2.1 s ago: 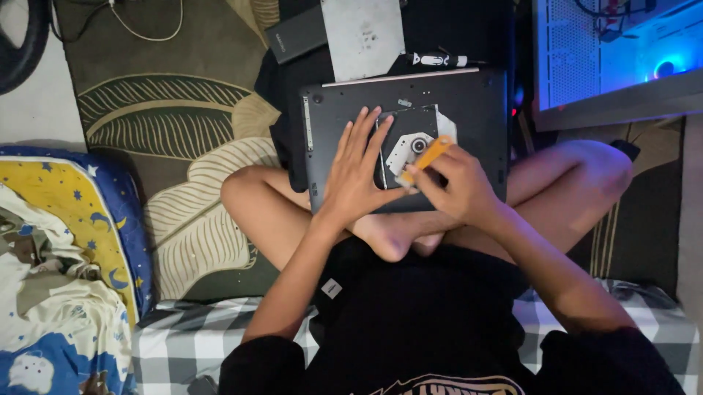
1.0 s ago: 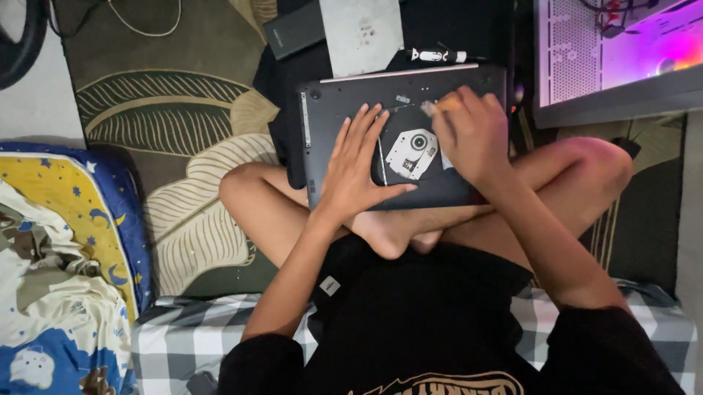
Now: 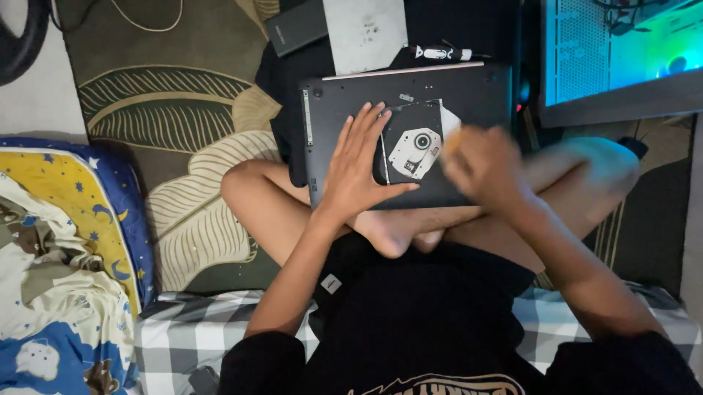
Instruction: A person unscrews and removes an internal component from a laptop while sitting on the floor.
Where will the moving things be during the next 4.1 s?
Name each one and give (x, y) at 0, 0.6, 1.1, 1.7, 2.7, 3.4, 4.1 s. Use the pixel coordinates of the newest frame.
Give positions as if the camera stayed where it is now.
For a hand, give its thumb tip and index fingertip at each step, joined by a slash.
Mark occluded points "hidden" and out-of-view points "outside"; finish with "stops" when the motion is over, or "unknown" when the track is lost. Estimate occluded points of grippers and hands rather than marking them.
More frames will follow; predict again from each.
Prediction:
small orange-handled brush: (453, 143) (415, 197) (486, 37) (508, 27) hidden (470, 29) (470, 29)
laptop optical drive: (417, 145) (418, 145) (419, 148) (412, 144) (363, 143) (445, 172) (421, 160)
silver metal drive cover plate: (366, 32) (366, 32) (366, 32) (378, 19) outside (538, 175) (491, 181)
left hand: (418, 188)/(389, 112) (416, 187)/(391, 114) (413, 190)/(395, 117) (406, 187)/(382, 122) (327, 191)/(324, 120) (407, 182)/(379, 116) (394, 168)/(398, 131)
right hand: (444, 154)/(456, 155) (427, 184)/(405, 167) (487, 55)/(499, 59) (406, 14)/(434, 17) outside (547, 154)/(537, 115) (523, 160)/(530, 132)

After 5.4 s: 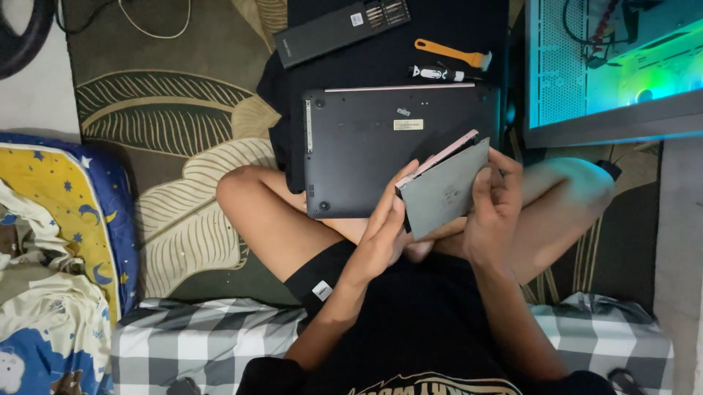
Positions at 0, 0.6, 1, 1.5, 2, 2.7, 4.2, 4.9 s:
laptop optical drive: (431, 171) (412, 186) (403, 194) (407, 200) (406, 198) (404, 188) (392, 175) hidden
silver metal drive cover plate: (445, 192) (416, 188) (405, 196) (407, 204) (405, 205) (405, 192) (394, 176) (393, 164)
left hand: (396, 198)/(412, 162) (384, 198)/(384, 166) (358, 205)/(355, 176) (388, 210)/(374, 205) (378, 205)/(366, 203) (396, 205)/(391, 187) (367, 172)/(371, 156) (372, 187)/(358, 149)
right hand: (485, 174)/(488, 150) (462, 171)/(481, 145) (451, 199)/(457, 184) (464, 204)/(458, 191) (453, 207)/(458, 201) (455, 200)/(443, 200) (470, 90)/(466, 71) (455, 87)/(455, 78)

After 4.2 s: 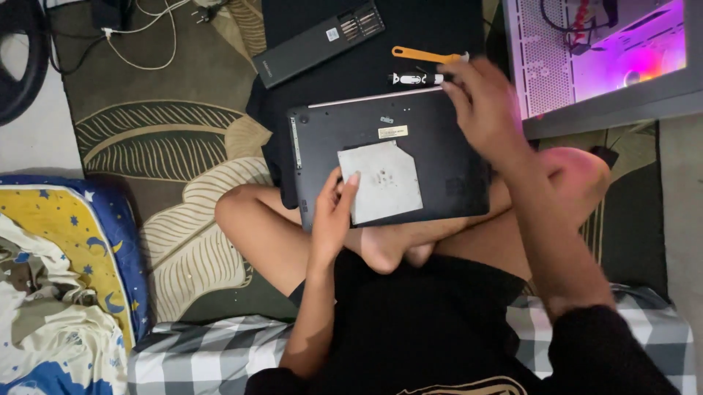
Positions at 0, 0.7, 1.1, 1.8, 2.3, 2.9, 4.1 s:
black and white screwdriver: (416, 79) (416, 71) (369, 216) (311, 195) (312, 182) (310, 184) (343, 187)
left hand: (355, 181)/(358, 164) (358, 197)/(341, 160) (371, 217)/(384, 203) (300, 192)/(322, 192) (301, 182)/(318, 173) (297, 181)/(319, 175) (324, 181)/(355, 179)
right hand: (449, 89)/(443, 71) (434, 87)/(432, 78) (406, 224)/(394, 215) (424, 135)/(420, 142) (419, 92)/(416, 80) (411, 109)/(417, 108) (422, 167)/(414, 172)

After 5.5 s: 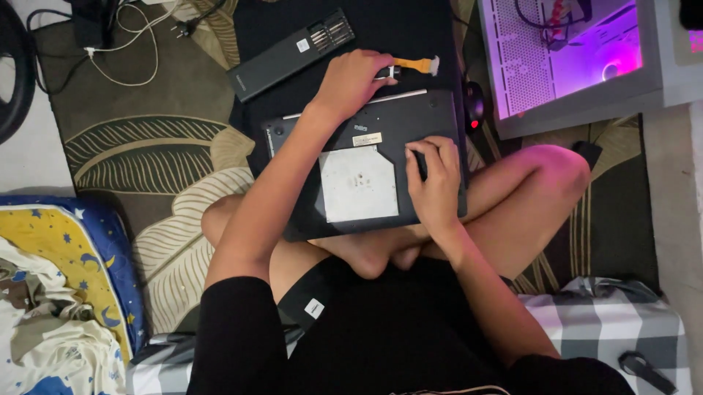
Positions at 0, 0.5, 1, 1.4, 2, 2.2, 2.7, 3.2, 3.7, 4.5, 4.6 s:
black and white screwdriver: (384, 72) (374, 166) (321, 209) (319, 208) (321, 210) (345, 218) (461, 144) (456, 139) (453, 140) (424, 130) (421, 131)
small screwdriver bit: hidden hidden hidden (366, 219) (367, 220) (382, 201) (416, 162) (407, 150) (404, 151) (378, 150) (376, 150)
left hand: (391, 83)/(390, 66) (392, 175)/(395, 159) (294, 196)/(320, 201) (295, 200)/(305, 195) (298, 203)/(312, 199) (323, 211)/(348, 215) (319, 176)/(322, 158) (325, 172)/(327, 162) (324, 171)/(327, 166) (355, 180)/(315, 162) (355, 180)/(315, 162)
right hand: (408, 156)/(410, 147) (411, 182)/(412, 155) (403, 198)/(398, 198) (377, 214)/(377, 211) (367, 220)/(370, 213) (360, 239)/(359, 212) (451, 148)/(502, 121) (440, 143)/(493, 123) (436, 143)/(493, 124) (417, 137)/(459, 109) (415, 138)/(458, 108)

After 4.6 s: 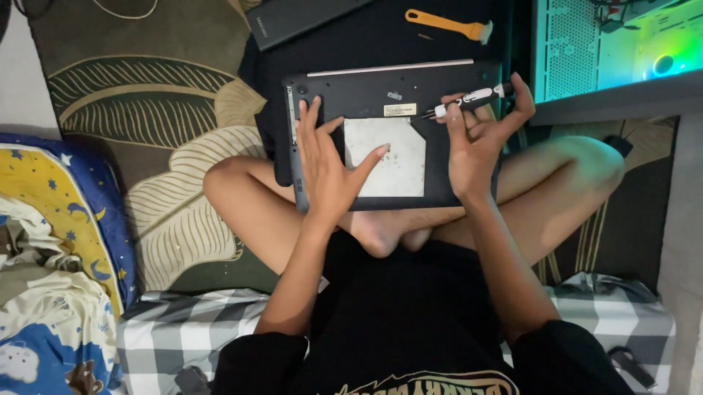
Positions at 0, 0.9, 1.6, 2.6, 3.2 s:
left hand: (386, 149)/(343, 123) (402, 150)/(397, 124) (408, 149)/(402, 120) (406, 149)/(402, 118) (407, 149)/(406, 123)
right hand: (460, 107)/(522, 78) (458, 111)/(518, 82) (449, 114)/(510, 81) (446, 114)/(508, 83) (445, 118)/(505, 87)

